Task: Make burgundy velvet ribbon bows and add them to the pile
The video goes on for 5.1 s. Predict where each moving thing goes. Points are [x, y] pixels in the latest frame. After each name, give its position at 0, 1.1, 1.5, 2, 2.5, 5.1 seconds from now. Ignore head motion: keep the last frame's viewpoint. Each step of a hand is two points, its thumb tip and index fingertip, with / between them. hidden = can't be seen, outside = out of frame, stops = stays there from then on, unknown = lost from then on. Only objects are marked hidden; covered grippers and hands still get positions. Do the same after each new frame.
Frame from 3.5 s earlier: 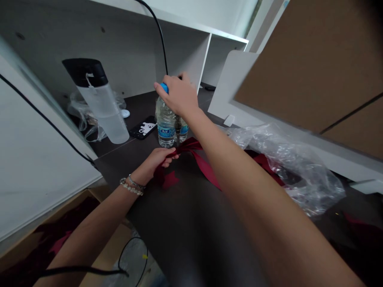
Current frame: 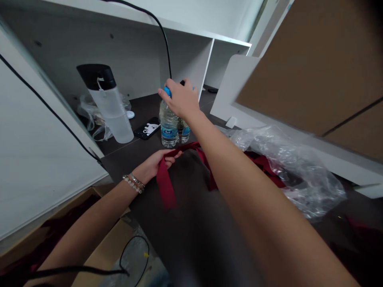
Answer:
burgundy velvet bow with wrapped center: [181, 150] [214, 244] [213, 232] [258, 273] [293, 258] hidden
left hand: [175, 151]/[180, 153] [211, 243]/[221, 238] [198, 236]/[206, 225] [251, 269]/[230, 252] [262, 215]/[252, 215] [293, 276]/[280, 269]
right hand: [159, 88]/[166, 89] outside/[217, 264] [234, 253]/[234, 249] outside outside/[344, 284] unknown

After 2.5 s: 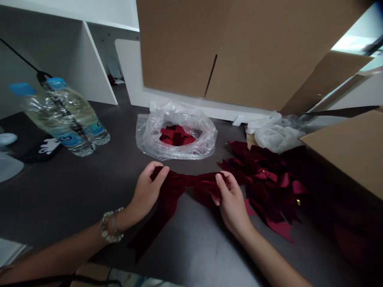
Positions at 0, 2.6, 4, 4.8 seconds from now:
burgundy velvet bow with gold tie: hidden [344, 199] [192, 194] [195, 183]
left hand: [167, 166]/[165, 171] [189, 191]/[189, 193] [188, 181]/[183, 188] [175, 166]/[179, 176]
right hand: [217, 174]/[216, 177] [332, 208]/[318, 192] [192, 197]/[193, 199] [214, 170]/[212, 173]

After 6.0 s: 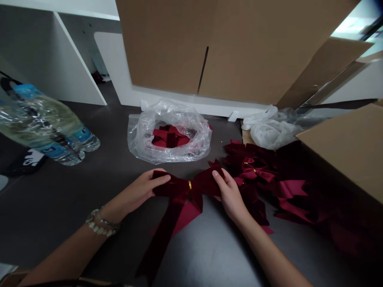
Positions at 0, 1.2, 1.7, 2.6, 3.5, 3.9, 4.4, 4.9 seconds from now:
burgundy velvet bow with gold tie: [190, 187] [185, 184] [183, 194] [183, 188] stops
left hand: [172, 179]/[171, 180] [157, 169]/[151, 178] [162, 189]/[166, 186] [157, 194]/[156, 192] [151, 199]/[153, 194] [152, 193]/[152, 194] [154, 191]/[151, 194] [152, 188]/[154, 186]
right hand: [212, 172]/[213, 177] [212, 168]/[215, 180] [206, 191]/[201, 186] [208, 197]/[208, 190] [212, 190]/[209, 190] [213, 190]/[210, 190] [213, 188]/[218, 188] [215, 186]/[220, 185]

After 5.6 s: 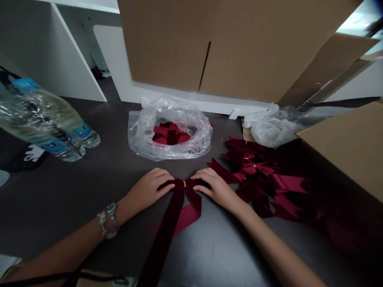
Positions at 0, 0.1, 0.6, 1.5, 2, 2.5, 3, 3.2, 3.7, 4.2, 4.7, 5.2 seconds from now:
left hand: [174, 186]/[175, 182] [174, 185]/[175, 182] [172, 185]/[176, 183] [157, 186]/[162, 184] [153, 183]/[157, 183] [153, 181]/[156, 182] [161, 185]/[162, 178] [183, 191]/[184, 186] [184, 190]/[184, 190] [180, 189]/[185, 186] [181, 185]/[182, 185] [166, 188]/[181, 181]
right hand: [194, 188]/[190, 181] [195, 186]/[191, 180] [199, 190]/[191, 181] [211, 188]/[204, 182] [216, 186]/[210, 182] [217, 185]/[214, 182] [210, 189]/[208, 188] [192, 202]/[197, 197] [204, 192]/[203, 195] [186, 191]/[183, 181] [186, 187]/[188, 188] [187, 186]/[186, 188]

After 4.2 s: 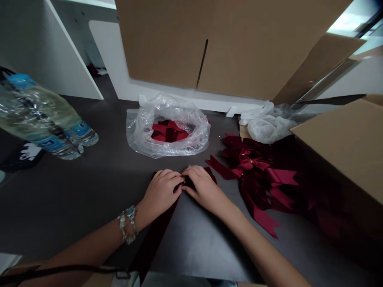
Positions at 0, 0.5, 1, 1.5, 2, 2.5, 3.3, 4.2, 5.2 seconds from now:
short burgundy ribbon strip: hidden hidden hidden hidden hidden [168, 137] [171, 170] [176, 173] [179, 173]
left hand: [180, 185]/[185, 181] [181, 181]/[182, 181] [166, 184]/[180, 177] [181, 189]/[186, 170] [182, 179]/[184, 176] [181, 182]/[183, 181] [170, 158]/[181, 164] [180, 170]/[180, 171] [186, 181]/[187, 172]
right hand: [185, 186]/[182, 177] [185, 183]/[187, 183] [187, 182]/[186, 183] [186, 182]/[184, 181] [189, 173]/[189, 174] [168, 144]/[169, 139] [185, 176]/[181, 174] [191, 176]/[188, 167] [190, 174]/[194, 174]

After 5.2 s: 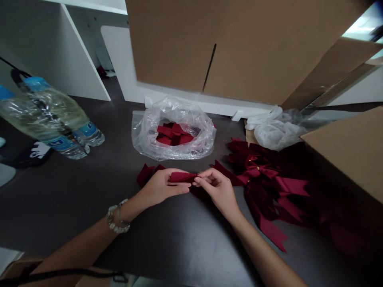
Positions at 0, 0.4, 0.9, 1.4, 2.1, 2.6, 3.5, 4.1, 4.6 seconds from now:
left hand: [190, 186]/[191, 177] [186, 180]/[188, 175] [187, 179]/[188, 175] [186, 179]/[189, 175] [183, 174]/[188, 172] [183, 175]/[183, 173] [182, 190]/[186, 192] stops
right hand: [195, 179]/[199, 179] [194, 181]/[195, 174] [194, 180]/[196, 178] [191, 182]/[193, 179] [195, 175]/[195, 178] [198, 175]/[198, 177] [187, 167]/[185, 169] stops

